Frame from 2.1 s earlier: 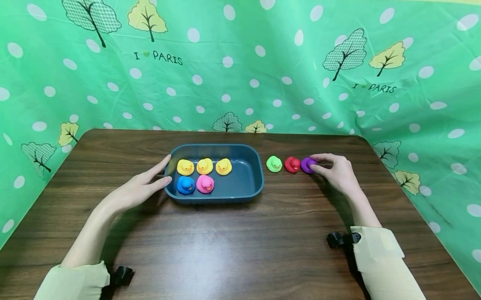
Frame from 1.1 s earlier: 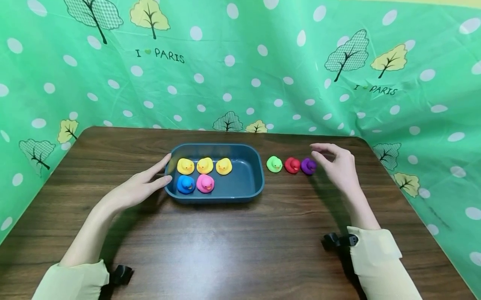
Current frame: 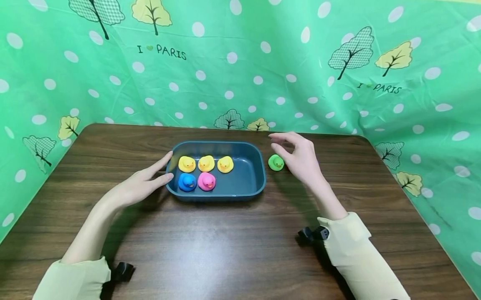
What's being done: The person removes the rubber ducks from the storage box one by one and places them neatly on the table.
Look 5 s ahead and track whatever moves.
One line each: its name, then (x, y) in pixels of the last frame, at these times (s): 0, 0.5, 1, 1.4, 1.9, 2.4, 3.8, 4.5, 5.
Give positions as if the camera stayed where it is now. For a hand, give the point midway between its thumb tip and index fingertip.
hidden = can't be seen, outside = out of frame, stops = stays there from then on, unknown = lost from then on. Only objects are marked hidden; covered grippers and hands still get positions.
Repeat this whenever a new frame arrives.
yellow rubber duck: (225, 164) (225, 164) (225, 164) (225, 164) (225, 164) (225, 164) (225, 161) (233, 152) (246, 146)
right hand: (279, 140) (259, 142) (243, 145) (233, 150) (227, 158) (225, 164) (227, 161) (237, 153) (252, 147)

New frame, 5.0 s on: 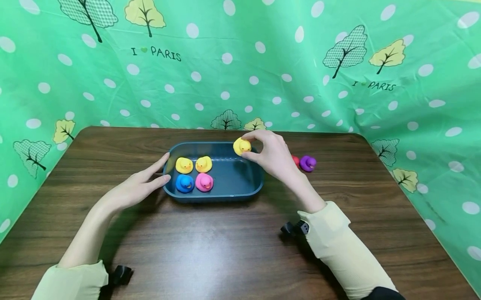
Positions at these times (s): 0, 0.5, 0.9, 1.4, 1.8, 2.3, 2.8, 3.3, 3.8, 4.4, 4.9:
yellow rubber duck: (242, 147) (258, 144) (275, 144) (291, 146) (299, 148) (308, 148) (322, 148) (328, 150) (328, 155) (324, 161) (324, 162)
right hand: (248, 147) (266, 144) (284, 144) (301, 146) (309, 147) (319, 148) (332, 147) (339, 149) (339, 154) (335, 160) (334, 162)

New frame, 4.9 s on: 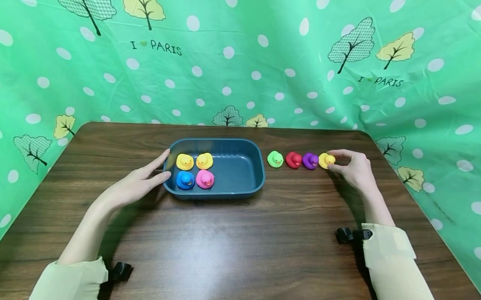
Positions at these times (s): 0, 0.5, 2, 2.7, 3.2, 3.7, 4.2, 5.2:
right hand: (337, 160) (337, 161) (307, 130) (269, 128) (246, 134) (227, 143) (212, 151) (204, 160)

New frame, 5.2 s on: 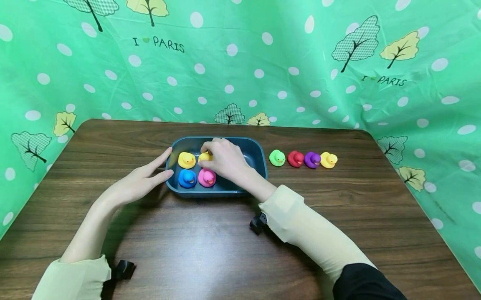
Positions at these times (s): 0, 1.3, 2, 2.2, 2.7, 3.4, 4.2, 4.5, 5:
yellow rubber duck: (205, 158) (215, 152) (237, 146) (245, 146) (262, 144) (281, 154) (285, 169) (282, 173) (279, 176)
right hand: (206, 159) (217, 150) (241, 144) (249, 142) (268, 142) (290, 152) (295, 168) (292, 173) (290, 177)

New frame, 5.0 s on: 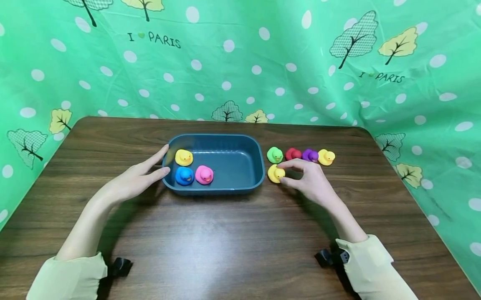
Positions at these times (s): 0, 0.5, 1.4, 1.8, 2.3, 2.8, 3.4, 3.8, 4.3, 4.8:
right hand: (287, 174) (287, 174) (288, 174) (287, 171) (284, 163) (271, 155) (243, 151) (228, 151) (215, 155) (207, 163)

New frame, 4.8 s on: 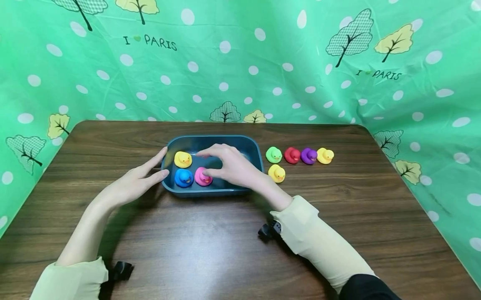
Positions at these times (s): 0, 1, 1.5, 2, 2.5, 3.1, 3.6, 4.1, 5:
pink rubber duck: (203, 177) (203, 176) (204, 176) (209, 169) (229, 160) (252, 154) (269, 153) (285, 157) (298, 164)
right hand: (205, 164) (206, 180) (206, 179) (212, 171) (232, 163) (257, 157) (275, 156) (290, 159) (304, 166)

